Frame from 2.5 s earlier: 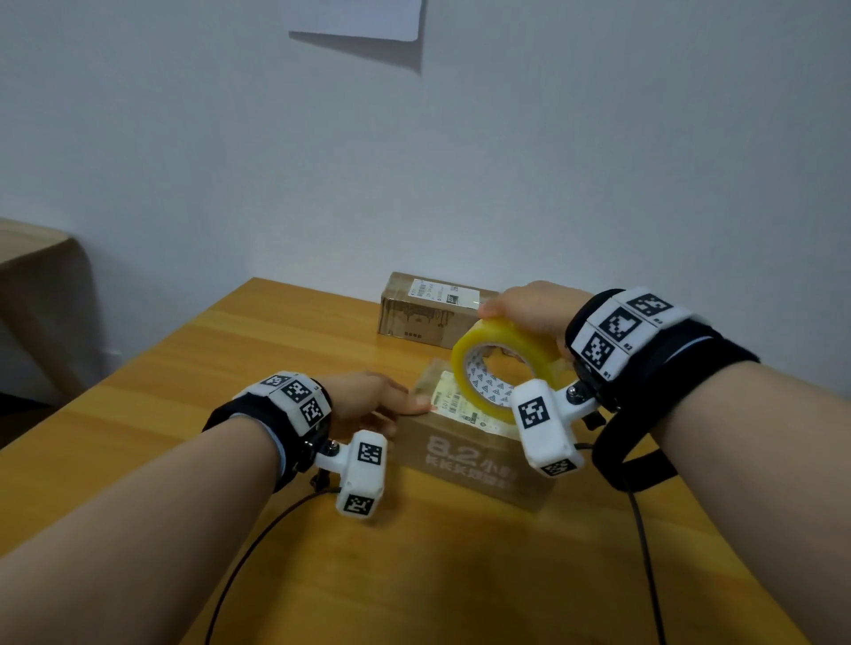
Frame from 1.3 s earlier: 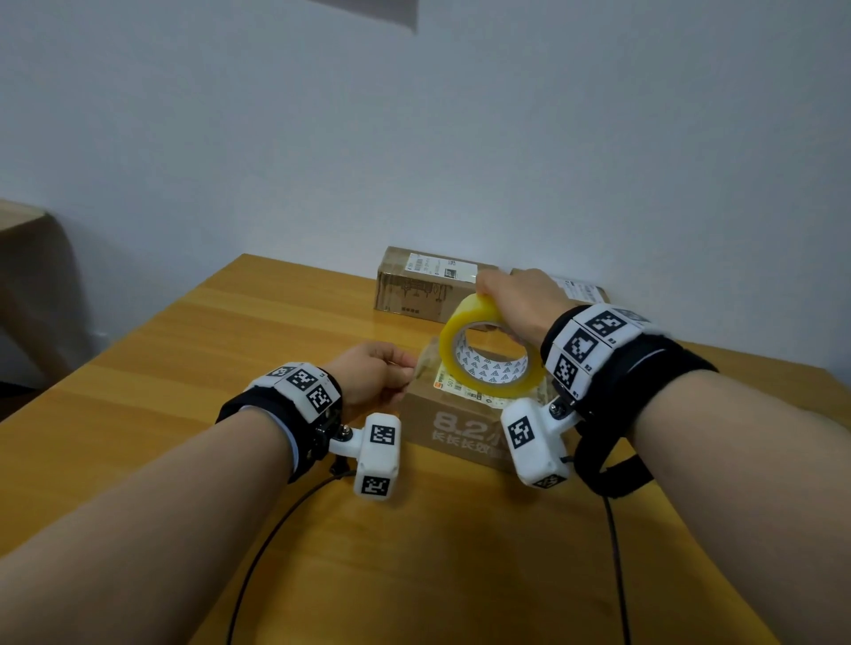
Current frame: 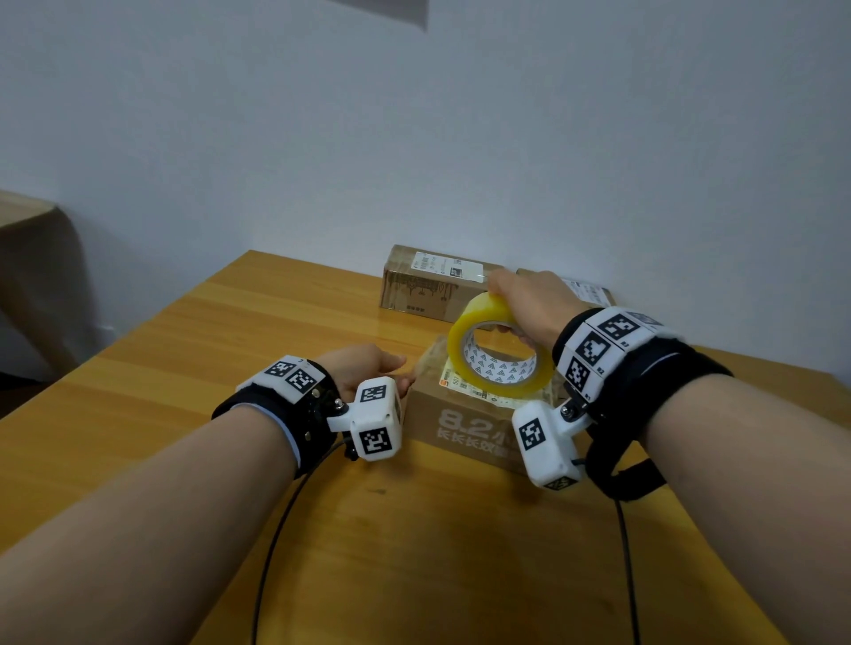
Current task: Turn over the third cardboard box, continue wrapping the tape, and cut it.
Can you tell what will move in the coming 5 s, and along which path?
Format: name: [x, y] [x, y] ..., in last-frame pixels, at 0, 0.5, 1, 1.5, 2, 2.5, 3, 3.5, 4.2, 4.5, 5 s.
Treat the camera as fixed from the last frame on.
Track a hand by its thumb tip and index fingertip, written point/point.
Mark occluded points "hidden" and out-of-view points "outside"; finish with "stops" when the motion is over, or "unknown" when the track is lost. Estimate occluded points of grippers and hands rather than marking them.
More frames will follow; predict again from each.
cardboard box with white 8.2 print: [465, 415] [466, 410] [466, 411] [465, 408] [471, 410] [465, 411] [474, 411] [496, 412] [494, 413] [450, 396] [457, 409]
yellow packing tape roll: [500, 346] [500, 345] [499, 345] [498, 346] [501, 346] [501, 349] [506, 348] [589, 383] [583, 391] [534, 380] [536, 379]
left hand: [407, 366]/[406, 376] [401, 367]/[408, 374] [392, 366]/[416, 387] [403, 365]/[397, 358] [396, 384]/[411, 374] [390, 402]/[409, 410] [447, 381]/[427, 334] [446, 377]/[443, 350] [446, 372]/[459, 353] [408, 345]/[424, 304] [477, 391]/[444, 323]
right hand: [485, 279]/[494, 311] [490, 279]/[496, 313] [487, 278]/[493, 313] [496, 274]/[498, 319] [500, 275]/[500, 319] [497, 277]/[498, 321] [504, 277]/[506, 324] [550, 316]/[576, 340] [541, 346]/[560, 354] [500, 337]/[518, 362] [497, 328]/[518, 365]

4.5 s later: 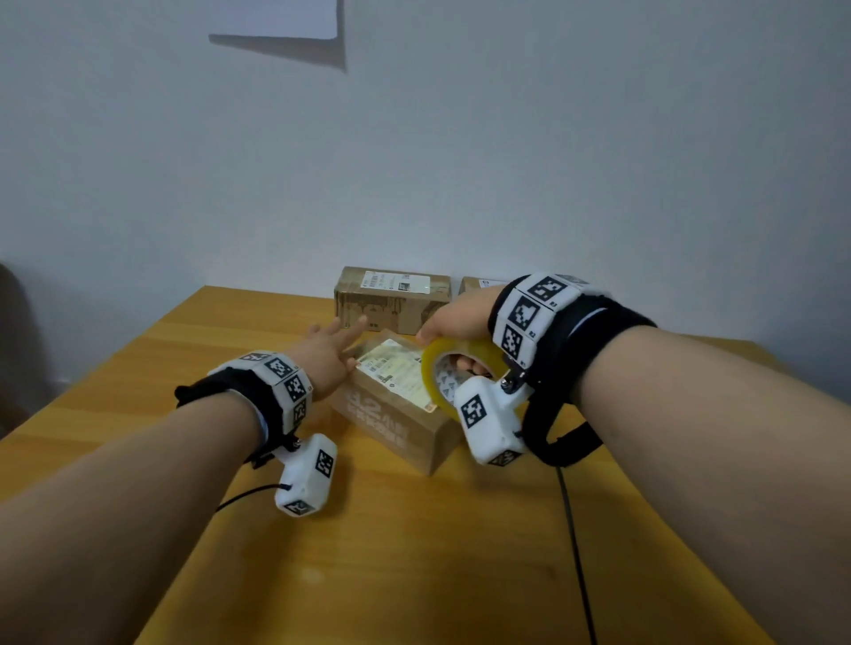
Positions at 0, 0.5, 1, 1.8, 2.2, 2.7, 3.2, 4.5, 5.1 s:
cardboard box with white 8.2 print: [399, 402] [406, 413] [410, 403] [390, 388] [395, 389] [388, 388] [358, 358] [326, 369] [316, 363]
yellow packing tape roll: [463, 376] [464, 375] [497, 435] [492, 447] [495, 450] [497, 450] [407, 277] [370, 280] [387, 329]
left hand: [353, 359]/[367, 319] [421, 394]/[388, 335] [417, 389]/[386, 338] [464, 447]/[443, 375] [455, 447]/[427, 361] [449, 432]/[452, 371] [355, 318]/[381, 312] [326, 344]/[281, 285] [311, 327]/[277, 278]
right hand: [429, 341]/[447, 361] [426, 334]/[446, 364] [448, 384]/[469, 398] [443, 406]/[462, 417] [448, 399]/[464, 416] [463, 396]/[464, 424] [381, 199]/[382, 255] [341, 205]/[343, 240] [362, 261]/[364, 293]

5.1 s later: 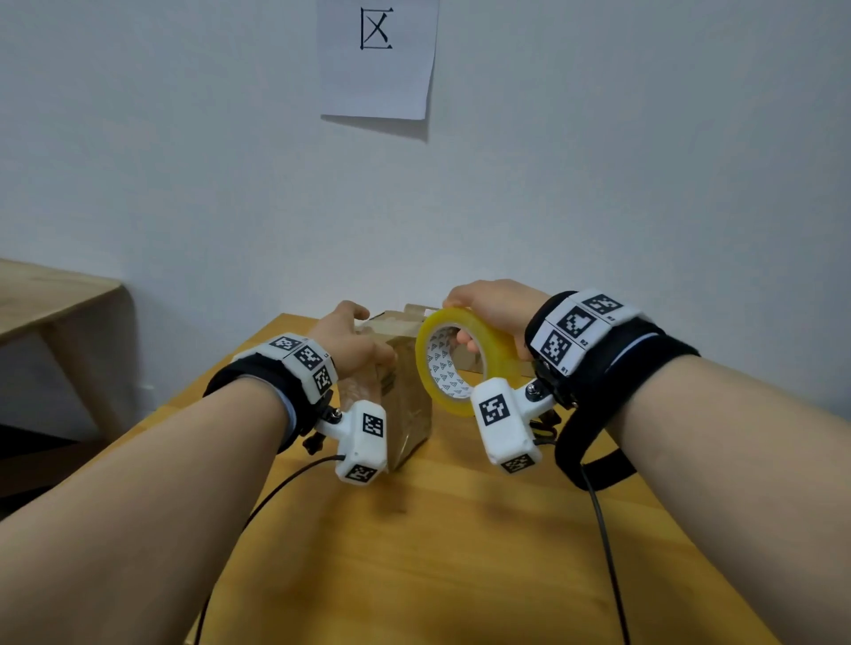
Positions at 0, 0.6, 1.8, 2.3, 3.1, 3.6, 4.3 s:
cardboard box with white 8.2 print: [395, 386] [391, 390] [424, 445] [428, 443] [430, 454] [406, 413] [430, 393]
yellow packing tape roll: [464, 360] [449, 377] [501, 426] [522, 493] [514, 499] [501, 481] [480, 473]
left hand: [396, 354]/[367, 311] [390, 339]/[373, 330] [408, 419]/[396, 369] [411, 418]/[398, 376] [456, 428]/[458, 419] [455, 443]/[463, 401] [434, 426]/[467, 399]
right hand: [448, 302]/[446, 328] [441, 329]/[442, 355] [462, 368]/[474, 401] [484, 433]/[505, 467] [484, 454]/[498, 477] [469, 423]/[489, 466] [469, 411]/[470, 440]

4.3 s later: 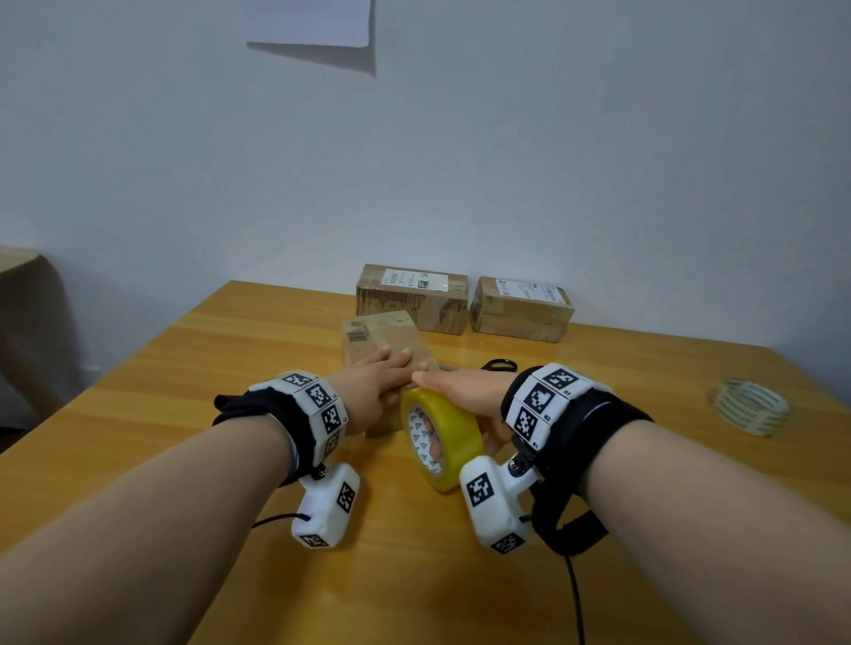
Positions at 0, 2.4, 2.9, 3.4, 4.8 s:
cardboard box with white 8.2 print: [386, 356] [425, 369] stops
yellow packing tape roll: [440, 436] [405, 422] [405, 421] [406, 421] [399, 429]
black-handled scissors: [489, 367] hidden [501, 414] [517, 376] [451, 350]
left hand: [392, 391]/[427, 360] [425, 385]/[410, 397] [425, 385]/[413, 399] [423, 383]/[417, 400] [419, 398]/[414, 416]

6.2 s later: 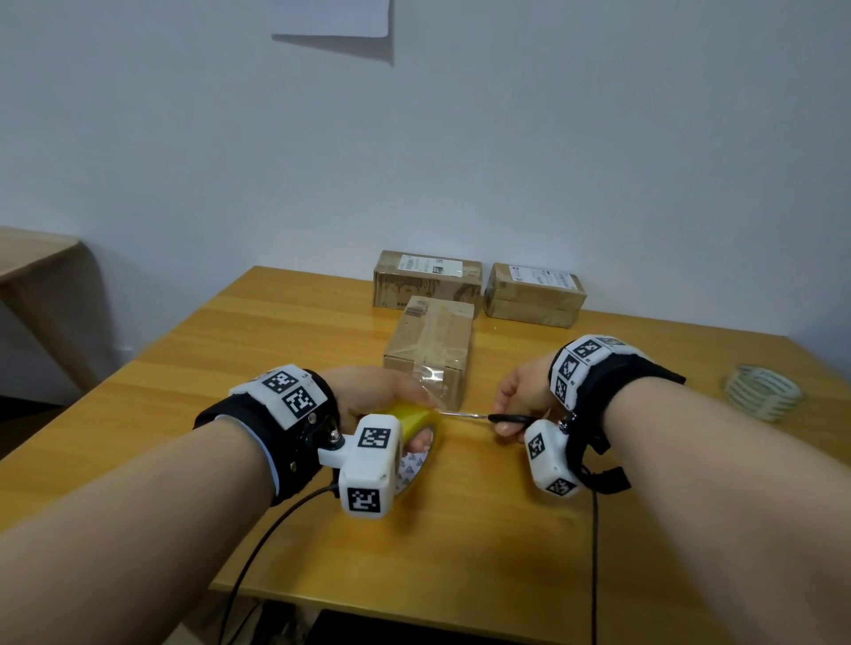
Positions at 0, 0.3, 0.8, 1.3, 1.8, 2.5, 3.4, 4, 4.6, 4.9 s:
yellow packing tape roll: [410, 439] [410, 431] [425, 395] [432, 371] [434, 361] [416, 324] [549, 380] [555, 373] [560, 365] [562, 362]
black-handled scissors: [489, 418] [490, 414] [493, 426] [494, 412] [505, 455] stops
left hand: [441, 405]/[434, 410] [438, 390]/[436, 385] [442, 371]/[451, 339] [446, 348]/[452, 314] [477, 352]/[461, 307] [437, 337]/[416, 314] [399, 343]/[436, 307] [417, 363]/[431, 329] [425, 380]/[411, 292] [425, 390]/[405, 312]
right hand: [499, 438]/[497, 426] [498, 435]/[490, 411] [503, 428]/[493, 415] [512, 393]/[499, 408] [439, 301]/[466, 303] [446, 295]/[446, 300] [539, 369]/[557, 361] [416, 365]/[440, 331] [434, 306]/[446, 310] [411, 321]/[428, 315]

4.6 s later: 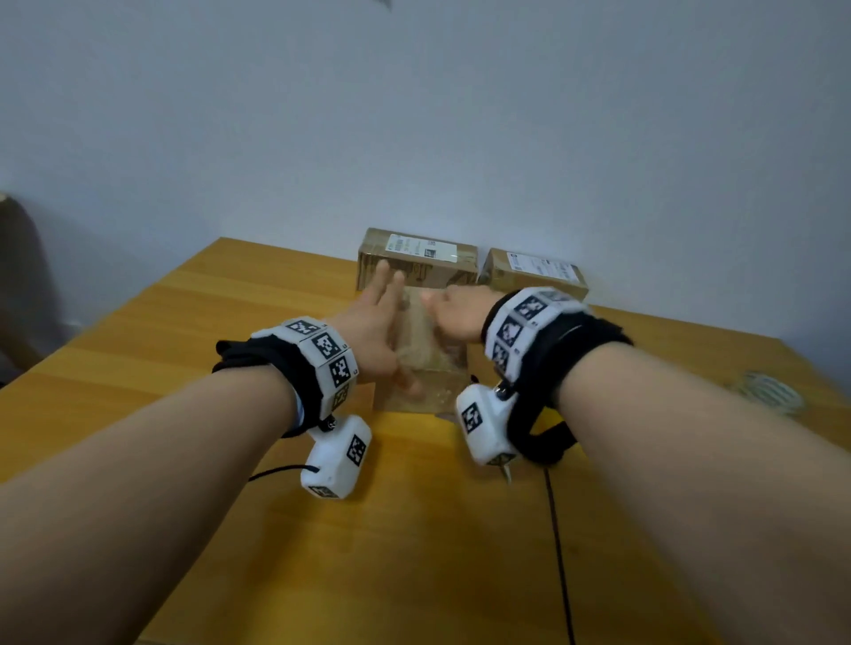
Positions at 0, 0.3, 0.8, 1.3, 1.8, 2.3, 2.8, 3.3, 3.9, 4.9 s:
cardboard box with white 8.2 print: [420, 352] [414, 348] [393, 370] [401, 380] [425, 374] [427, 374] [430, 350] [418, 359] [385, 380] [389, 386]
left hand: [417, 384]/[404, 280] [416, 396]/[395, 303] [352, 381]/[383, 305] [400, 407]/[377, 308] [439, 418]/[411, 309] [419, 398]/[415, 294] [470, 364]/[415, 222] [445, 370]/[395, 249] [362, 414]/[320, 311] [364, 429]/[346, 298]
right hand: [431, 299]/[442, 303] [402, 314]/[420, 306] [394, 330]/[434, 332] [391, 316]/[421, 307] [428, 314]/[452, 324] [449, 296]/[440, 332] [426, 243]/[431, 227] [421, 259]/[433, 275] [403, 327]/[406, 338] [404, 322]/[445, 317]

